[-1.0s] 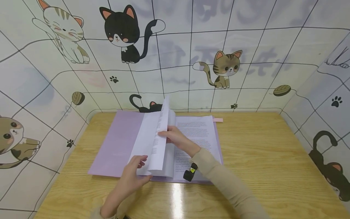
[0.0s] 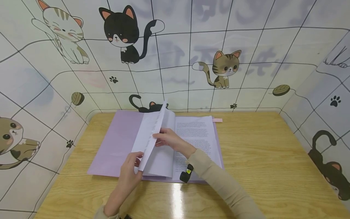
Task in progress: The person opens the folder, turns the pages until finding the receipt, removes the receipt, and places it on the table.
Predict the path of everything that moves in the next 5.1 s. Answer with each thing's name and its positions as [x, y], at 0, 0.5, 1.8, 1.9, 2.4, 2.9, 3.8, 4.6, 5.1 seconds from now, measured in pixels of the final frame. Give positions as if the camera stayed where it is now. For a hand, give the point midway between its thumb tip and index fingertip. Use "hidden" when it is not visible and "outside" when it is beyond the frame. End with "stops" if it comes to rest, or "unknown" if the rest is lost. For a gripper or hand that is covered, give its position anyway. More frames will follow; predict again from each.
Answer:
left hand: [143, 162] [138, 160] [133, 166] [133, 167] stops
right hand: [154, 135] [158, 133] [187, 125] [190, 124] [202, 119] [210, 114] [213, 110] stops

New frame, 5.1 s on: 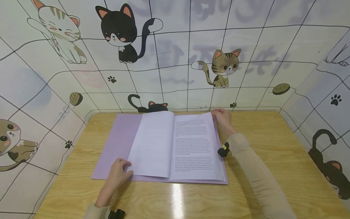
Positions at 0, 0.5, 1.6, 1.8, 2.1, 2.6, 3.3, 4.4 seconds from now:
white page with small print: [196, 147] [195, 146] [195, 143] [194, 142] [192, 140] [187, 137] [176, 135] [167, 137]
left hand: [132, 170] [132, 170] [133, 170] [133, 170] [133, 170] [133, 169] [133, 167] [160, 165]
right hand: [215, 111] [215, 112] [205, 117] [204, 118] [198, 120] [188, 121] [177, 123] [168, 125]

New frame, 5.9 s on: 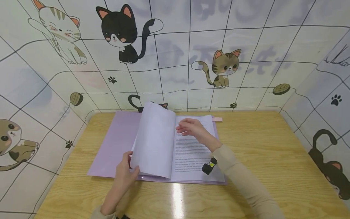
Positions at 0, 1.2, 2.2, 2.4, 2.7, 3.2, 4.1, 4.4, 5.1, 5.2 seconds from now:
white page with small print: [195, 148] [195, 148] [195, 148] [195, 148] [195, 147] [195, 145] [193, 143] [191, 141] [182, 140] [181, 140]
left hand: [136, 161] [134, 164] [132, 169] stops
right hand: [181, 125] [208, 115] [216, 111] [214, 112] [214, 113] [211, 115] [201, 118] [197, 120] [184, 122] [182, 122]

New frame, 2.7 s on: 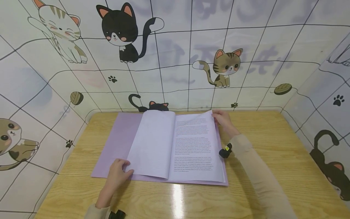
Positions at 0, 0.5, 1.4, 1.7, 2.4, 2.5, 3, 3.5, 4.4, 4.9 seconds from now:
white page with small print: [196, 147] [196, 146] [194, 142] [192, 141] [183, 140] [182, 139] [175, 138] [168, 138] [162, 140] [159, 141]
left hand: [132, 169] [132, 169] [133, 168] [133, 168] [133, 169] [133, 169] [133, 168] [141, 165] [152, 163] [146, 160]
right hand: [215, 113] [212, 115] [202, 118] [198, 120] [184, 122] [183, 122] [174, 124] [168, 123] [159, 124] [157, 125]

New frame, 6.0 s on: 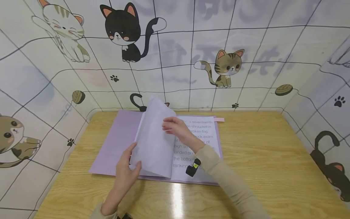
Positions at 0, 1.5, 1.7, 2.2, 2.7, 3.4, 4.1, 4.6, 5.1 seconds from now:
white page with large print: [192, 152] [192, 152] [192, 152] [192, 152] [197, 148] [197, 147] [196, 145] [196, 143] [193, 141]
left hand: [139, 153] [135, 163] [136, 164] stops
right hand: [166, 123] [204, 116] [208, 115] [215, 113] [216, 111] [215, 114] [208, 119] [202, 124] [196, 126]

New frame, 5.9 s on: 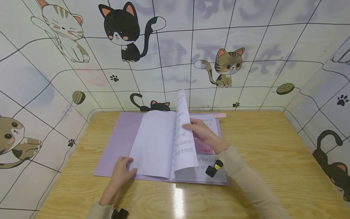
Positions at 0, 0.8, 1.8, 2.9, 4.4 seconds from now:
white page with large print: [184, 136] [175, 136] [165, 137] [161, 140] [154, 143]
left hand: [136, 166] [143, 163] [159, 165] [147, 158] [136, 162]
right hand: [183, 125] [175, 125] [165, 126] [162, 127] [194, 127]

